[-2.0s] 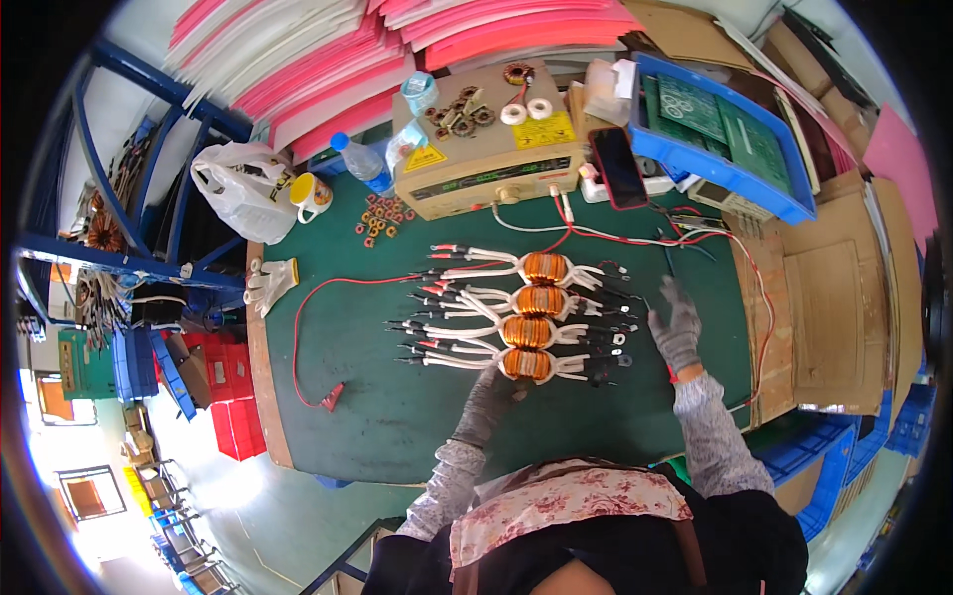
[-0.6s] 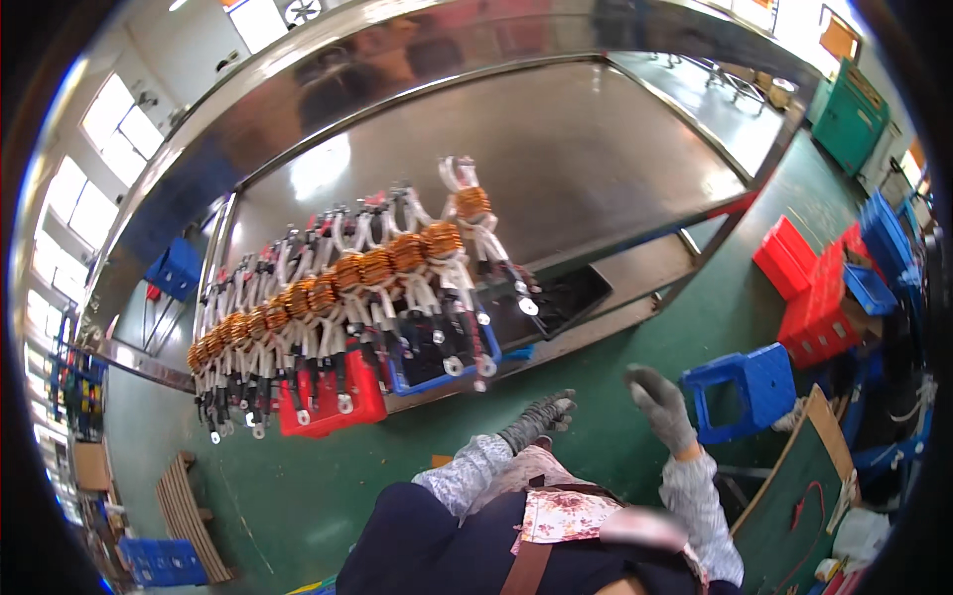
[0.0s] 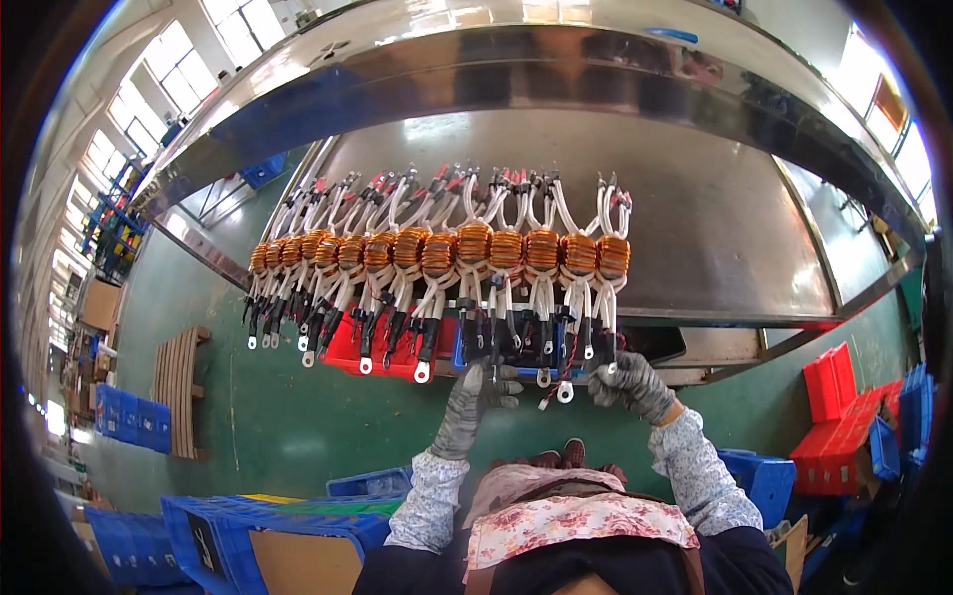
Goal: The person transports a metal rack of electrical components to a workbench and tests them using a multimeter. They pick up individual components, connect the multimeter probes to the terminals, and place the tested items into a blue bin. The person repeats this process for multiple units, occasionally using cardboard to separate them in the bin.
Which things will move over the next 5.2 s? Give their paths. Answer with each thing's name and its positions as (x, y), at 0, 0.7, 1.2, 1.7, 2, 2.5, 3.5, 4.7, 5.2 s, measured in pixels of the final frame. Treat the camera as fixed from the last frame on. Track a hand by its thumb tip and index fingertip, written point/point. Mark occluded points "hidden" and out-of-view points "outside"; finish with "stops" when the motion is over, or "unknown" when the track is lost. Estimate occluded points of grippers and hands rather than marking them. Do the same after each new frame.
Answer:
bunch of four copper coils with white leads: (560, 254) (598, 240) (686, 245) (709, 410) (702, 550) outside outside outside outside
left hand: (477, 370)/(501, 360) (527, 304)/(543, 309) (508, 264)/(523, 251) (672, 354)/(688, 351) (722, 507)/(718, 513) outside outside outside outside
right hand: (604, 372)/(593, 364) (611, 300)/(576, 307) (697, 299)/(674, 300) (692, 503)/(692, 482) outside/(668, 584) outside outside outside outside

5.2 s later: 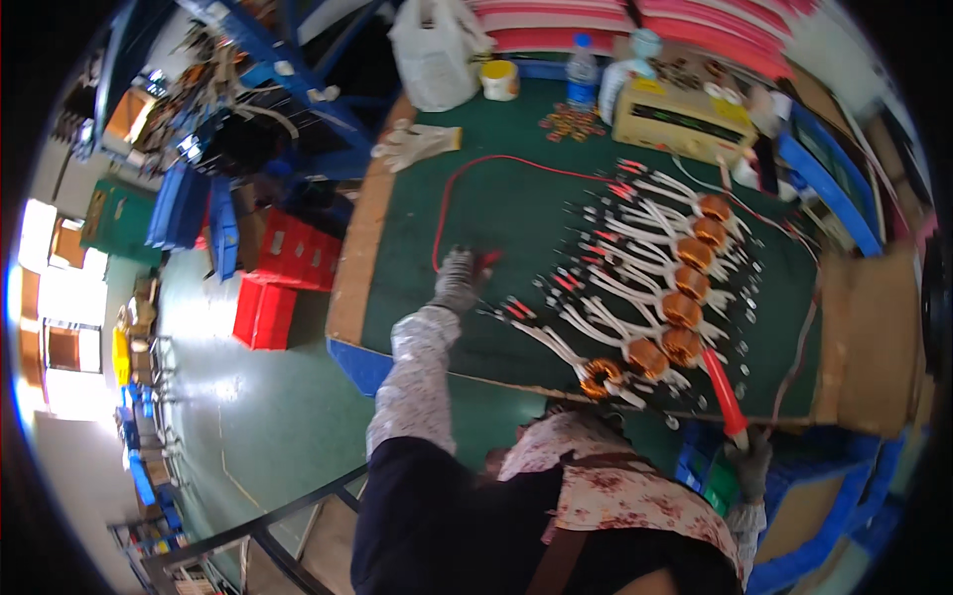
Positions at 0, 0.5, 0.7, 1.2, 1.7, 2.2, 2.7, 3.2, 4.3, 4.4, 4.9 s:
long red test probe with gray handle: (725, 397) (714, 461) (713, 467) (714, 468) (716, 466) (716, 467) (738, 457) (731, 453) (730, 449) (731, 450) (752, 443)
red alligator clip on a red lead: (487, 260) (629, 406) (649, 401) (654, 388) (660, 387) (664, 392) (673, 397) (680, 396) (685, 394) (686, 394) (736, 370)
left hand: (486, 277)/(476, 256) (631, 421)/(640, 401) (654, 418)/(664, 398) (661, 402)/(668, 384) (665, 403)/(671, 385) (671, 408)/(677, 390) (676, 415)/(687, 395) (684, 410)/(694, 392) (692, 408)/(700, 391) (692, 408)/(701, 390) (738, 386)/(750, 369)
right hand: (732, 445)/(739, 427) (722, 497)/(729, 476) (719, 503)/(727, 481) (716, 504)/(724, 483) (719, 499)/(726, 480) (718, 500)/(724, 482) (729, 498)/(740, 480) (724, 491)/(731, 476) (723, 489)/(730, 474) (724, 490)/(730, 475) (737, 482)/(748, 469)

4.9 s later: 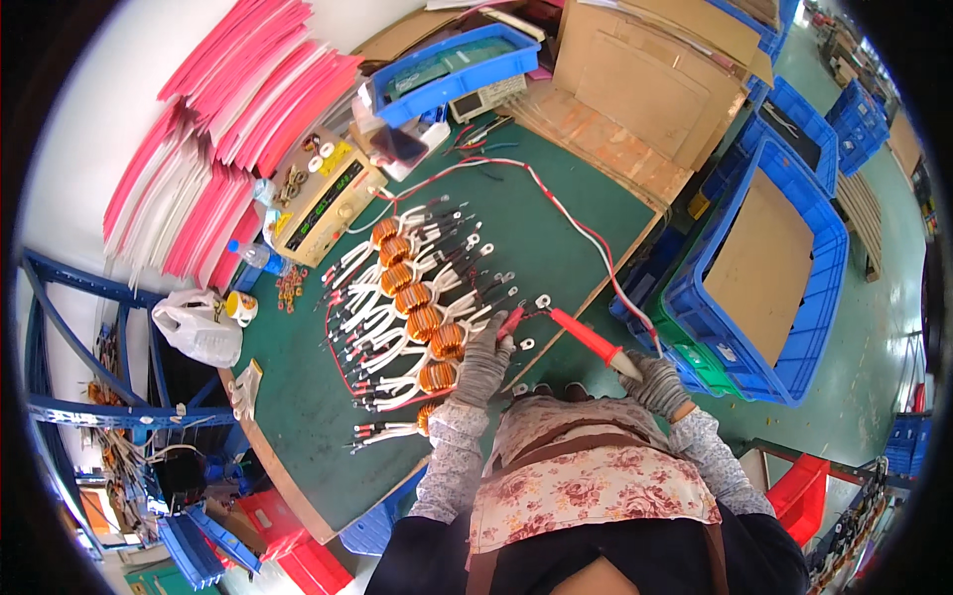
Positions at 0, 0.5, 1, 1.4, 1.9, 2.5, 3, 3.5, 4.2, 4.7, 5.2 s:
long red test probe with gray handle: (594, 342) (594, 342) (595, 333) (597, 332) (596, 333) (592, 322) (553, 309) (558, 288) (567, 262) (565, 273) (556, 278)
red alligator clip on a red lead: (511, 321) (512, 314) (513, 303) (511, 302) (507, 304) (271, 431) (422, 301) (484, 273) (490, 265) (482, 274) (477, 274)
left hand: (510, 338)/(505, 315) (507, 332)/(503, 312) (508, 322)/(505, 304) (508, 319)/(504, 300) (502, 327)/(497, 307) (269, 436)/(267, 422) (407, 318)/(410, 299) (479, 282)/(479, 267) (482, 270)/(481, 264) (485, 283)/(476, 270) (479, 283)/(474, 270)
right hand: (624, 378)/(628, 354) (620, 379)/(624, 358) (619, 371)/(624, 358) (621, 367)/(623, 353) (622, 370)/(627, 360) (621, 359)/(622, 344) (585, 341)/(588, 322) (595, 312)/(598, 303) (610, 278)/(607, 271) (606, 290)/(603, 277) (599, 295)/(593, 278)

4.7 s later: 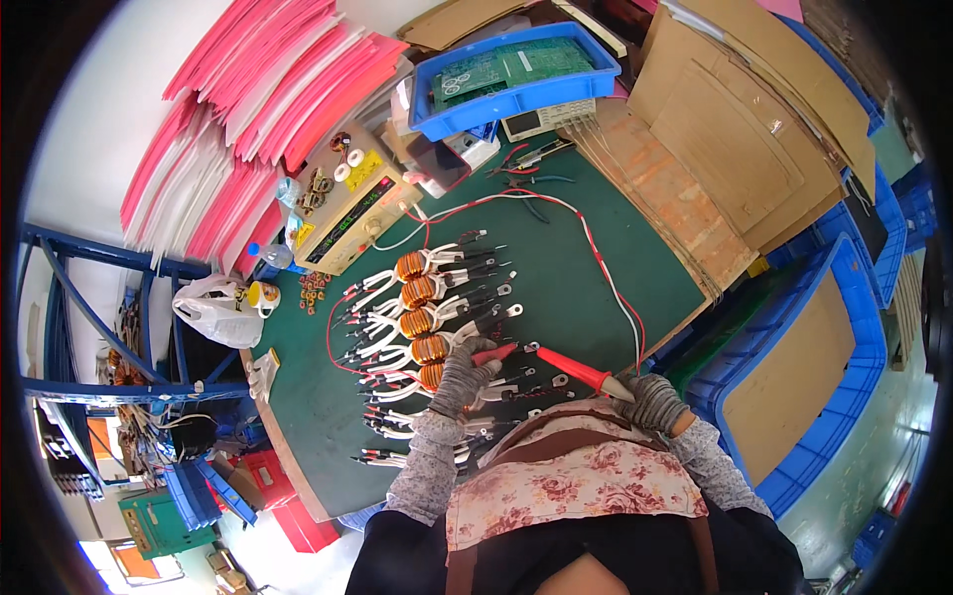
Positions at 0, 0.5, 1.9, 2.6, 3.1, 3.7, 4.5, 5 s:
long red test probe with gray handle: (582, 372) (573, 372) (557, 344) (557, 344) (540, 324) (541, 315) (545, 311) (546, 307)
red alligator clip on a red lead: (497, 353) (493, 352) (480, 314) (480, 314) (467, 301) (467, 286) (474, 276) (471, 275)
left hand: (498, 364)/(492, 346) (492, 363)/(490, 345) (481, 327)/(478, 308) (481, 327)/(479, 309) (466, 312)/(464, 292) (467, 302)/(463, 282) (468, 287)/(466, 270) (470, 284)/(469, 266)
right hand: (617, 404)/(620, 384) (609, 406)/(611, 380) (584, 381)/(593, 367) (583, 379)/(591, 367) (561, 358)/(574, 355) (556, 349)/(575, 347) (564, 341)/(578, 341) (564, 341)/(577, 340)

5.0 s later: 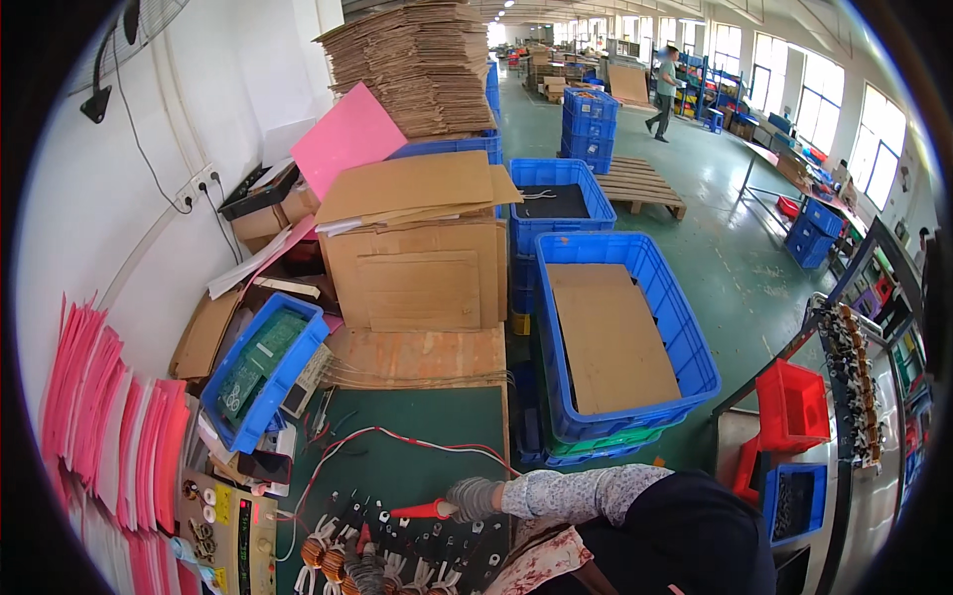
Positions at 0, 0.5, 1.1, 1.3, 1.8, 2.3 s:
right hand: (457, 515)/(464, 506) (460, 521)/(458, 511) (438, 523)/(447, 512) (437, 517)/(446, 508) (439, 513)/(446, 503) (440, 506)/(447, 497)

